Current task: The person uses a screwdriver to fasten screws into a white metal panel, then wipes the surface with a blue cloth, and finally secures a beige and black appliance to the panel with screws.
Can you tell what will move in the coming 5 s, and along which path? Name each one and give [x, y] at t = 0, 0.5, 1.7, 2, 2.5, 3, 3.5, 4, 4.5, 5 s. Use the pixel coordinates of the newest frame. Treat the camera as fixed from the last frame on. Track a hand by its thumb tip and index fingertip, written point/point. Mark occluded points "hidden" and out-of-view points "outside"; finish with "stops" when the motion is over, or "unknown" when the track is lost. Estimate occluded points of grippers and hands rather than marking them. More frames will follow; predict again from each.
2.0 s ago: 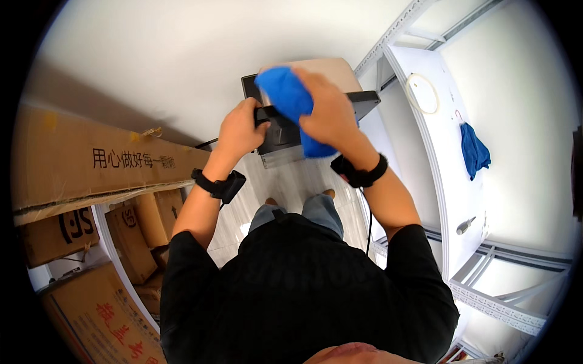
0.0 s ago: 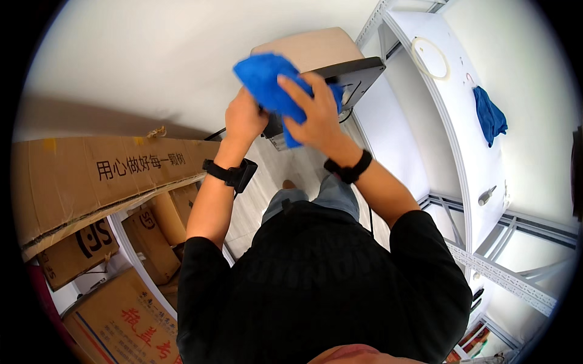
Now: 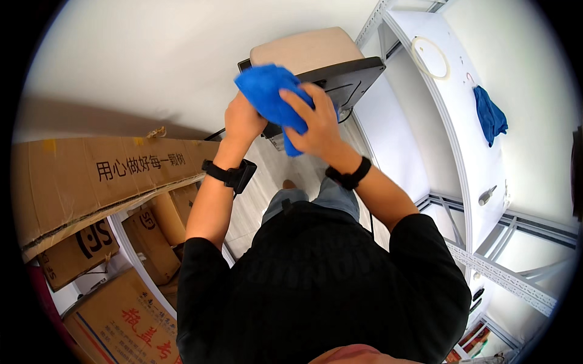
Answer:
blue microfiber cloth: [273, 96] [346, 101] [283, 118] [285, 124] [284, 139] [302, 119] [336, 102] [341, 115] [295, 131] [334, 122]
left hand: [274, 103]/[257, 90] [260, 112]/[258, 90] [251, 116]/[263, 89] [257, 114]/[261, 90] [264, 107]/[259, 92] [270, 100]/[265, 81] [328, 83]/[324, 63] [315, 84]/[316, 64] [316, 85]/[317, 64] [317, 84]/[326, 65]
right hand: [294, 121]/[287, 96] [341, 113]/[354, 94] [288, 133]/[272, 120] [291, 139]/[277, 125] [293, 147]/[281, 136] [310, 138]/[304, 116] [340, 117]/[339, 94] [341, 127]/[344, 107] [302, 144]/[292, 130] [336, 132]/[336, 113]

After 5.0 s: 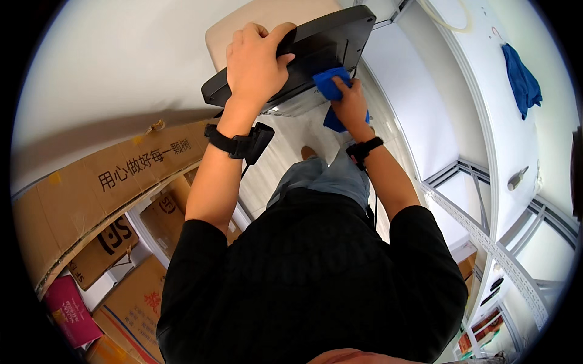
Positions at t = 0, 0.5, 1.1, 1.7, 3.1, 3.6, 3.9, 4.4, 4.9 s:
blue microfiber cloth: [332, 88] [354, 52] [355, 37] [349, 77] [249, 88] [322, 51] [256, 32] [334, 11] [235, 47]
left hand: [287, 53]/[291, 28] [288, 52]/[293, 29] [284, 55]/[288, 30] [285, 60]/[284, 31] [235, 95]/[221, 80] [242, 100]/[229, 84] [245, 97]/[231, 84] [243, 101]/[229, 87] [238, 98]/[223, 84]
right hand: [337, 99]/[334, 78] [349, 64]/[369, 36] [358, 59]/[362, 27] [357, 91]/[350, 68] [276, 101]/[239, 73] [344, 70]/[323, 26] [271, 53]/[248, 27] [327, 9]/outside [248, 61]/[233, 43]

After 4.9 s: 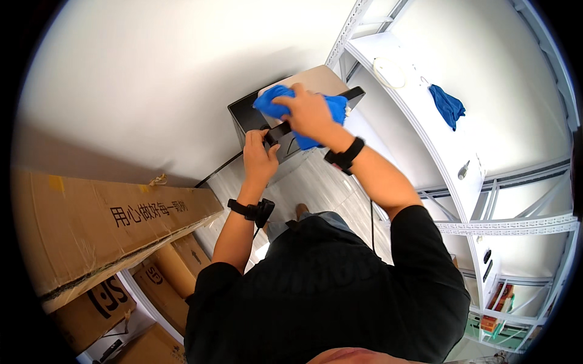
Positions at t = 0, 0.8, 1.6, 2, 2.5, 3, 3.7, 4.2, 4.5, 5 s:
blue microfiber cloth: [281, 105] [294, 138] [278, 171] [292, 154] [277, 168] [275, 171] [294, 158] [280, 170] [303, 159] [314, 150]
left hand: [275, 146]/[267, 133] [265, 148]/[254, 137] [277, 181]/[269, 174] [289, 184]/[283, 177] [277, 185]/[262, 176] [276, 189]/[262, 175] [278, 184]/[264, 175] [279, 181]/[265, 173] [277, 187]/[265, 175] [275, 189]/[266, 175]
right hand: [289, 117]/[280, 101] [302, 150]/[299, 128] [280, 179]/[279, 172] [292, 160]/[295, 154] [278, 171]/[276, 168] [276, 174]/[274, 171] [294, 165]/[297, 158] [281, 175]/[279, 173] [299, 162]/[306, 154] [312, 152]/[319, 143]

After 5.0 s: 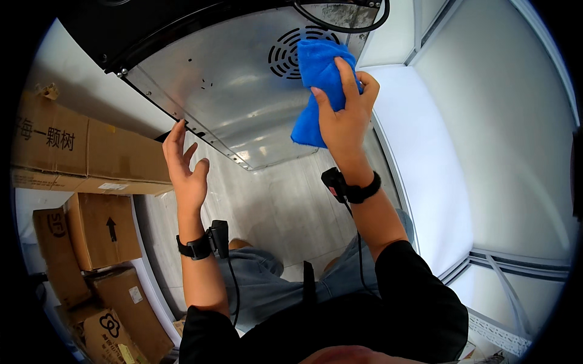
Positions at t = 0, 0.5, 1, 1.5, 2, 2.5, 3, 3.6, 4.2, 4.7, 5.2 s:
blue microfiber cloth: [322, 86] [347, 68] [295, 93] [245, 145] [278, 130] [322, 125] [315, 129] [275, 140] [250, 161] [251, 159] [308, 145]
left hand: [200, 162]/[182, 121] [200, 162]/[185, 123] [201, 161]/[180, 119] [199, 166]/[182, 119] [208, 151]/[198, 131] [212, 148]/[197, 136] [209, 151]/[198, 136] [210, 156]/[200, 137] [231, 161]/[230, 160] [233, 153]/[227, 156] [227, 152]/[220, 157]
right hand: [316, 92]/[336, 63] [344, 64]/[370, 37] [292, 102]/[302, 75] [242, 151]/[226, 148] [284, 140]/[275, 127] [322, 128]/[333, 112] [316, 135]/[323, 120] [278, 150]/[271, 136] [255, 170]/[250, 155] [255, 167]/[256, 151] [307, 144]/[322, 133]

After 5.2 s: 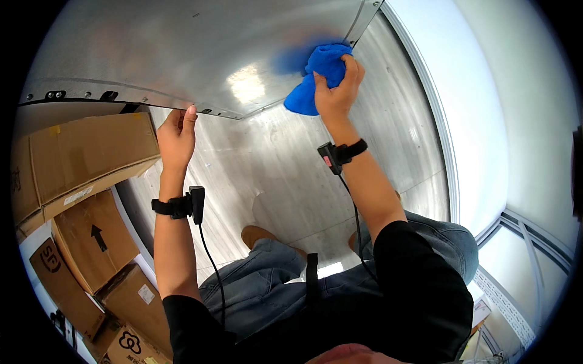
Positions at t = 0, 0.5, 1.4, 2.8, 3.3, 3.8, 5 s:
blue microfiber cloth: [321, 75] [340, 66] [256, 98] [211, 92] [290, 39] [324, 50] [85, 81]
left hand: [195, 105]/[190, 114] [198, 106]/[190, 111] [200, 106]/[196, 108] [179, 108]/[176, 106] [145, 82]/[125, 73] [143, 80]/[118, 68] [160, 77]/[134, 67]
right hand: [318, 73]/[341, 54] [338, 65]/[373, 48] [256, 108]/[261, 81] [216, 99]/[210, 75] [297, 37]/outside [333, 30]/outside unknown

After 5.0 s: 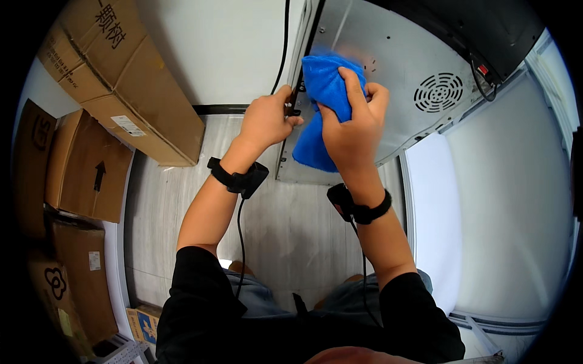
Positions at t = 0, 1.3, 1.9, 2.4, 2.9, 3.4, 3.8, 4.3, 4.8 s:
blue microfiber cloth: [326, 102] [417, 133] [403, 153] [342, 137] [334, 161] [304, 181] [294, 190] [323, 187] [385, 212]
left hand: [299, 121]/[288, 101] [309, 97]/[283, 77] [311, 96]/[285, 75] [309, 96]/[283, 79] [289, 133]/[278, 119] [280, 158]/[272, 155] [282, 177]/[283, 161] [296, 179]/[297, 163] [380, 253]/[380, 198]
right hand: [330, 105]/[342, 72] [424, 125]/[448, 110] [411, 143]/[434, 129] [338, 147]/[354, 121] [332, 162]/[345, 143] [305, 185]/[305, 169] [296, 193]/[295, 178] [327, 184]/[342, 175] [380, 220]/[410, 195]

